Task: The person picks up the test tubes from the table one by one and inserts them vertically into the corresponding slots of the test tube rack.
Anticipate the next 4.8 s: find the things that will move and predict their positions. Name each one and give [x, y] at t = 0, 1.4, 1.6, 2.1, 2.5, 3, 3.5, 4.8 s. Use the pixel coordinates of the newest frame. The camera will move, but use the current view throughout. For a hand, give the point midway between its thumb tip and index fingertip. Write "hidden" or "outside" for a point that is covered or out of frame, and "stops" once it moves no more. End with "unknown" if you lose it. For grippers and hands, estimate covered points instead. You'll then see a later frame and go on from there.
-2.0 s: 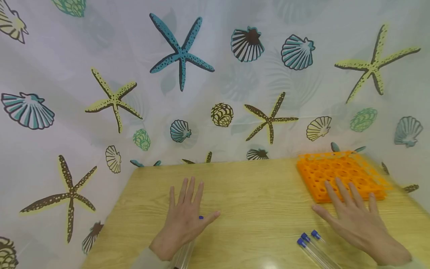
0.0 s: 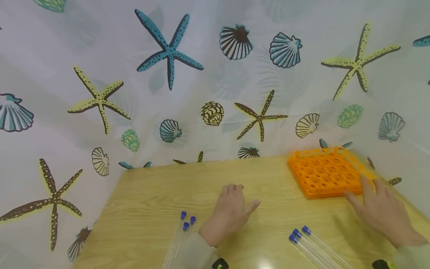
orange test tube rack: [329, 172] [329, 172] [324, 169] [324, 170] [323, 170] [317, 172] [309, 173] [293, 177]
left hand: [249, 190] [305, 186] [308, 183] [304, 184] [300, 183] [292, 184] [284, 185] [264, 187]
right hand: [348, 182] [358, 180] [358, 179] [356, 179] [354, 180] [348, 185] [340, 187] [322, 190]

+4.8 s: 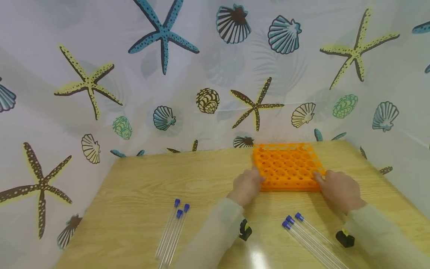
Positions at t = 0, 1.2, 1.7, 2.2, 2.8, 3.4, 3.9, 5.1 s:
orange test tube rack: [288, 167] [271, 170] [264, 170] [257, 171] [250, 172] [244, 173] [240, 173] [238, 174]
left hand: [259, 177] [243, 181] [237, 183] [229, 184] [222, 185] [214, 186] stops
right hand: [316, 179] [300, 181] [294, 183] [287, 184] [280, 186] [272, 187] [269, 187] [265, 187]

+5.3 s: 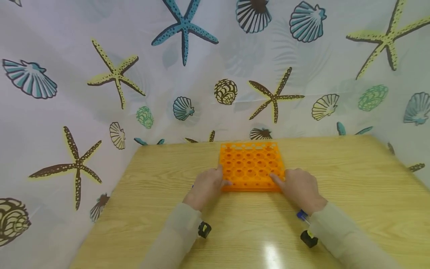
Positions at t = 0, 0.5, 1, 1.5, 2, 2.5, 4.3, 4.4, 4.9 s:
clear test tube with blue cap: [328, 226] [328, 226] [328, 226] [328, 226] [328, 226] [328, 226] [322, 202] [319, 198] [300, 184]
left hand: [227, 174] [225, 173] [224, 177] [225, 178] [225, 179] [224, 178] [224, 177] [224, 177] [220, 180]
right hand: [278, 179] [276, 179] [277, 179] [291, 180] [301, 191] [319, 206] [307, 192] [304, 187] [292, 169]

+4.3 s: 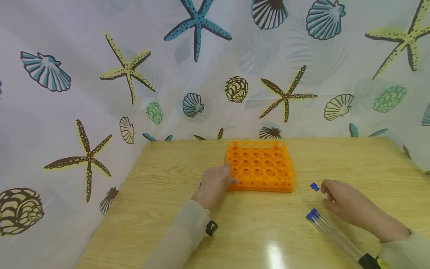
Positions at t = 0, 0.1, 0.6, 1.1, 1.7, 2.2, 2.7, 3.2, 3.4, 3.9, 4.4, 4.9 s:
clear test tube with blue cap: [338, 205] [335, 201] [316, 185] [307, 173] [299, 158] [296, 158] [292, 162] stops
right hand: [318, 194] [316, 189] [304, 170] [301, 161] [297, 150] [295, 149] [291, 155] [290, 158] [291, 158] [293, 159] [305, 169] [317, 201]

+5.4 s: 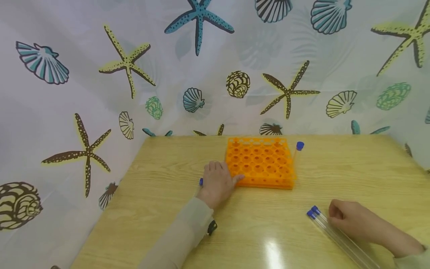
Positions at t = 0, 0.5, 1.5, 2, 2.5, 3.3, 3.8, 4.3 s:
clear test tube with blue cap: [338, 233] [339, 233] [339, 207] [324, 182] [305, 155] [294, 150] [291, 153] [291, 153]
right hand: [324, 214] [323, 215] [319, 187] [309, 160] [307, 140] [299, 141] [295, 144] [296, 145]

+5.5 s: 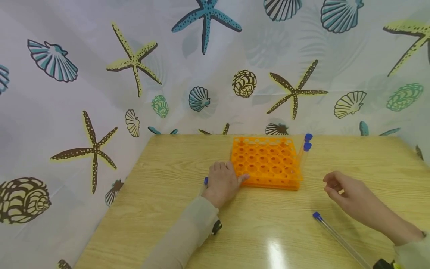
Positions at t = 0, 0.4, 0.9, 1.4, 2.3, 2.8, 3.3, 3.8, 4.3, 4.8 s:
clear test tube with blue cap: [341, 241] [341, 241] [342, 241] [343, 239] [339, 210] [330, 189] [317, 167] [311, 152] [305, 141] [300, 138]
right hand: [319, 183] [322, 203] [324, 221] [323, 220] [319, 186] [316, 165] [311, 146] [310, 136] [309, 128] [304, 125]

